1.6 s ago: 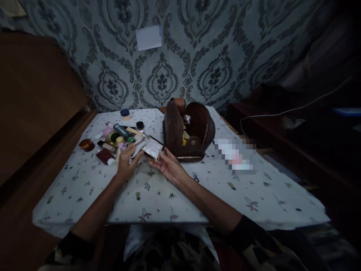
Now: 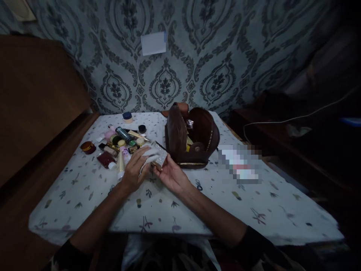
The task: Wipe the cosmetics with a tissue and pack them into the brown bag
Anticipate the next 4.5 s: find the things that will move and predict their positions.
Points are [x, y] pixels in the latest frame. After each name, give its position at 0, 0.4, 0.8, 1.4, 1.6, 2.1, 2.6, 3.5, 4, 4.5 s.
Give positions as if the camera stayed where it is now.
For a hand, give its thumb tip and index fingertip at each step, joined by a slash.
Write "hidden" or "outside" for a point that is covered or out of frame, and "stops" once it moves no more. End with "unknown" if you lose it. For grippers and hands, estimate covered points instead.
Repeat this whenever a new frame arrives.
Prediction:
gold compact with glittery silver lid: [159, 156] [154, 155] [161, 158] [158, 160] [158, 157] [161, 159] [161, 151] [201, 112] [192, 121] hidden
white tissue: [148, 157] [142, 156] [150, 158] [149, 155] [148, 155] [149, 157] [150, 154] [164, 169] stops
left hand: [150, 165]/[154, 155] [154, 166]/[155, 159] [155, 168]/[157, 154] [159, 174]/[153, 154] [154, 168]/[153, 156] [151, 164]/[155, 151] [154, 168]/[158, 154] [159, 174]/[165, 173] stops
right hand: [165, 151]/[160, 152] [160, 155]/[156, 158] [165, 152]/[161, 153] [163, 152]/[154, 156] [165, 151]/[152, 155] [166, 153]/[160, 147] [163, 154]/[159, 146] [205, 118]/[206, 115] [198, 124]/[194, 121] unknown

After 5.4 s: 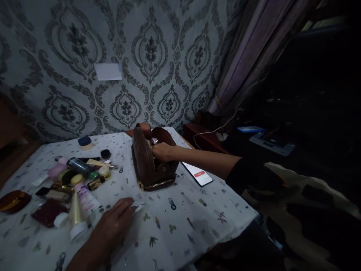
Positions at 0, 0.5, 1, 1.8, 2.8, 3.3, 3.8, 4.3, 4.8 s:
white tissue: [137, 205] [136, 206] [136, 206] [136, 206] [83, 190] [74, 157] [46, 154] [31, 172] [14, 192]
left hand: [131, 212]/[136, 211] [130, 213]/[135, 210] [130, 213]/[134, 210] [130, 211]/[134, 208] [81, 195]/[87, 192] [70, 166]/[78, 160] [40, 159]/[52, 152] unknown

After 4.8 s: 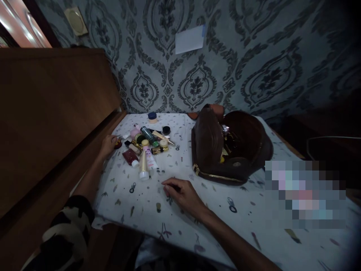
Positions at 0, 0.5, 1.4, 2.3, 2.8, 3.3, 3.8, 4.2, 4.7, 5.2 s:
white tissue: [117, 139] [111, 142] [126, 141] [168, 183] [183, 185] [162, 161] [162, 163] [168, 170] [167, 174] [165, 171]
beige foundation bottle with black cap: [133, 147] [133, 147] [131, 149] [183, 168] [182, 167] [175, 178] [178, 168] [183, 163] [174, 171] [172, 172]
left hand: [116, 138]/[118, 138] [113, 145]/[115, 146] [124, 151]/[128, 146] [178, 179]/[170, 179] [179, 188]/[190, 177] [169, 149]/[171, 150] [168, 146]/[168, 158] [171, 156]/[173, 165] [178, 163]/[176, 151] [169, 153]/[169, 152]
right hand: [165, 186]/[160, 186] [165, 187]/[160, 186] [166, 186]/[161, 186] [187, 161]/[176, 160] [190, 160]/[172, 164] [175, 168]/[171, 171] [179, 171]/[176, 164] [183, 166]/[181, 165] [177, 170]/[172, 173] [172, 173]/[172, 178]

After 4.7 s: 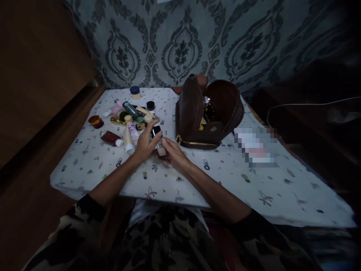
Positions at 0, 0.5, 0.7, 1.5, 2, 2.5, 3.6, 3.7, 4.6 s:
white tissue: [152, 145] [150, 143] [149, 142] [149, 142] [149, 143] [147, 139] [146, 138] [146, 136] [164, 139]
beige foundation bottle with black cap: [159, 141] [157, 142] [158, 142] [160, 140] [164, 138] [167, 135] [159, 141] [161, 139] [168, 134]
left hand: [161, 132]/[160, 122] [153, 124]/[154, 124] [148, 122]/[154, 124] [153, 124]/[152, 129] [154, 124]/[155, 130] [148, 120]/[150, 125] [136, 118]/[145, 123] [139, 120]/[143, 119] [163, 139]/[169, 136]
right hand: [161, 138]/[157, 144] [156, 142]/[157, 148] [156, 142]/[157, 148] [157, 143]/[158, 140] [161, 139]/[161, 140] [167, 133]/[166, 137] [160, 142]/[160, 139] [161, 140]/[161, 138] [169, 134]/[170, 132]

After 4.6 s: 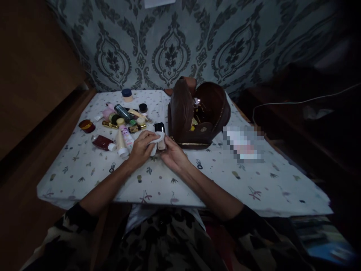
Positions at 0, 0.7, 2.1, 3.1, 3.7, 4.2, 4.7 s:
white tissue: [156, 142] [168, 151] [157, 144] [152, 146] [158, 148] [156, 149] [155, 147]
left hand: [156, 142]/[162, 138] [162, 157]/[174, 150] [155, 148]/[164, 140] [152, 143]/[159, 137] [156, 150]/[165, 145] [155, 147]/[163, 143] [153, 145]/[161, 138]

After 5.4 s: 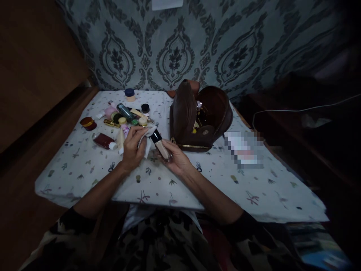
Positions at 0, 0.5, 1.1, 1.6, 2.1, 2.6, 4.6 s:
white tissue: [148, 138] [147, 148] [154, 151] [155, 157] [152, 148] [157, 158] [158, 164]
beige foundation bottle with black cap: [160, 144] [159, 145] [167, 138] [165, 140] [187, 129] [221, 105] [216, 119]
left hand: [146, 137]/[153, 130] [148, 138]/[154, 131] [155, 144]/[162, 136] [154, 150]/[158, 140] [160, 145]/[154, 136] [161, 151]/[161, 151] [152, 160]/[156, 155]
right hand: [161, 140]/[160, 141] [160, 141]/[159, 141] [170, 132]/[165, 135] [165, 137]/[163, 138] [184, 130]/[183, 122] [215, 112]/[220, 101] [221, 121]/[211, 119]

